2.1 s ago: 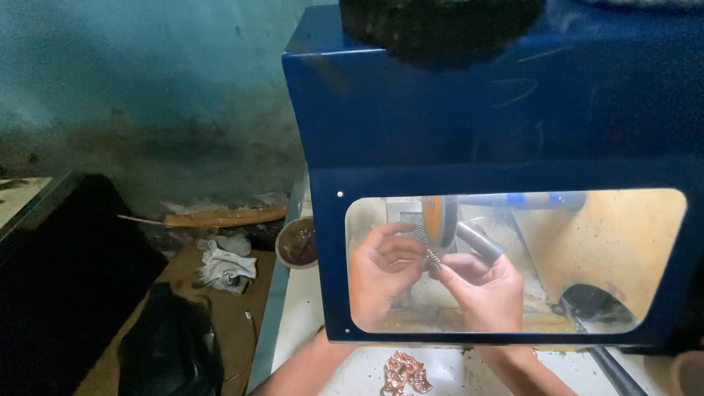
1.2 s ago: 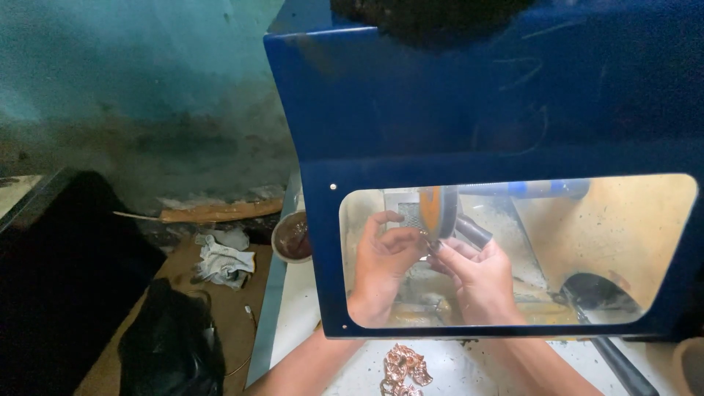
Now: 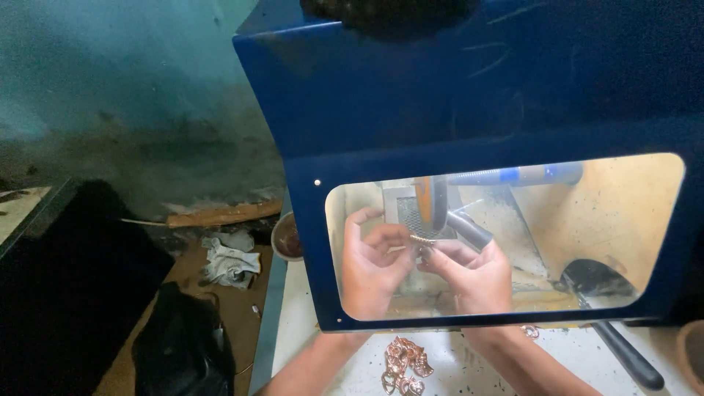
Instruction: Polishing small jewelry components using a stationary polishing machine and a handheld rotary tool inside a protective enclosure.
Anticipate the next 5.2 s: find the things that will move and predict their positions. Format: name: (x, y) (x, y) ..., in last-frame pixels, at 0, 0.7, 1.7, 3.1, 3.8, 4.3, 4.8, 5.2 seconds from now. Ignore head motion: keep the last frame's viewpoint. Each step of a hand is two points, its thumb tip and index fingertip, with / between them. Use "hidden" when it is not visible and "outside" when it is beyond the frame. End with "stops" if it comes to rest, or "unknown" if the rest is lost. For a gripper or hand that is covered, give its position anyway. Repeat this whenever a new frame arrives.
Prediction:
small copper-colored jewelry piece: (424, 244) (432, 239) (419, 233) (422, 235) (420, 245) (415, 245) (402, 237) (400, 237)
red polishing compound block: hidden hidden hidden hidden hidden (442, 255) (439, 238) (451, 229)
left hand: (420, 248)/(386, 213) (435, 242)/(406, 219) (421, 243)/(394, 215) (420, 241)/(396, 213) (424, 253)/(408, 212) (416, 251)/(396, 204) (403, 244)/(393, 215) (404, 244)/(399, 229)
right hand: (425, 250)/(451, 221) (439, 243)/(453, 218) (422, 238)/(440, 215) (422, 237)/(449, 211) (427, 253)/(444, 225) (444, 271)/(454, 255) (424, 248)/(452, 213) (435, 233)/(467, 210)

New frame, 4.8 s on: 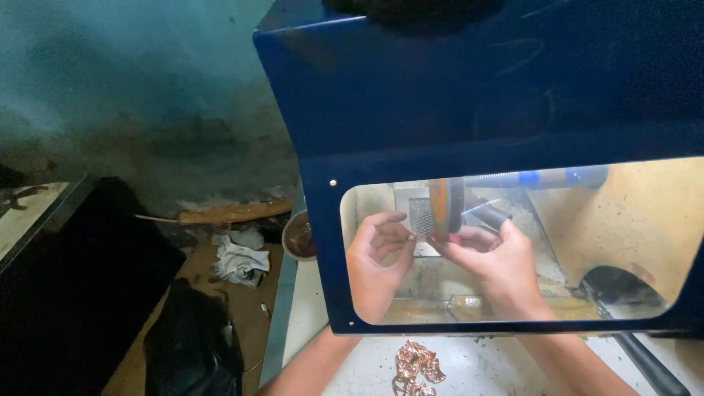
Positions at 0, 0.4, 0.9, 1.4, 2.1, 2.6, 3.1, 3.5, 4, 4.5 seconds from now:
small copper-colored jewelry piece: (414, 238) (412, 237) (429, 241) (443, 237) (433, 231) (439, 235) (436, 239) (444, 240) (439, 234) (437, 235)
red polishing compound block: (452, 239) (465, 230) (463, 242) (457, 271) stops
left hand: (415, 244)/(405, 214) (416, 245)/(411, 229) (427, 248)/(421, 238) (441, 239)/(433, 233) (432, 236)/(425, 227) (438, 237)/(429, 228) (438, 245)/(424, 215) (443, 243)/(427, 213) (436, 239)/(421, 211) (437, 244)/(422, 204)
right hand: (436, 249)/(466, 214) (449, 233)/(482, 211) (449, 262)/(466, 218) (444, 245)/(464, 221) (435, 238)/(461, 221) (441, 244)/(466, 223) (436, 242)/(461, 224) (447, 247)/(471, 215) (439, 238)/(467, 217) (438, 242)/(464, 224)

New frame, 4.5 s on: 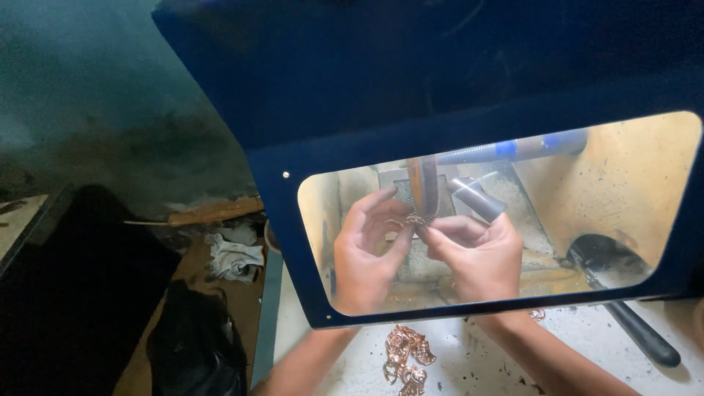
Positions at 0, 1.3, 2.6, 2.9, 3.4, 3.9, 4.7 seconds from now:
left hand: (415, 229)/(396, 189) (414, 231)/(377, 179) (429, 225)/(386, 178) (418, 224)/(378, 177) (418, 222)/(382, 184) (418, 231)/(385, 187) (413, 214)/(407, 202)
right hand: (416, 227)/(443, 206) (416, 230)/(447, 203) (429, 231)/(456, 193) (422, 227)/(452, 191) (431, 221)/(451, 193) (424, 237)/(440, 204) (430, 228)/(432, 260)

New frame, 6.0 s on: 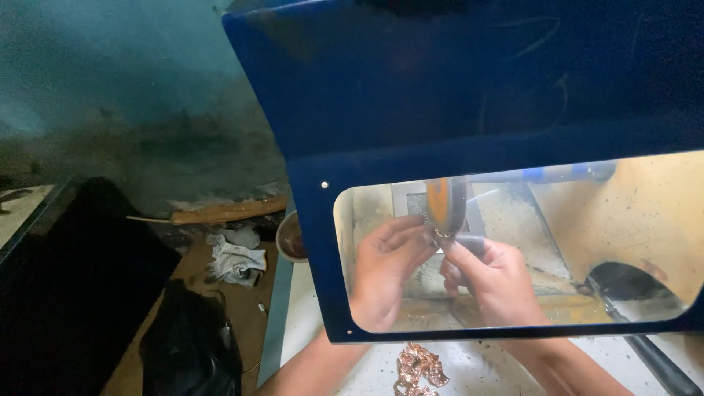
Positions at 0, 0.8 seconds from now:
left hand: (428, 231)/(423, 217) (435, 253)/(430, 239)
right hand: (439, 239)/(446, 269) (444, 259)/(447, 297)

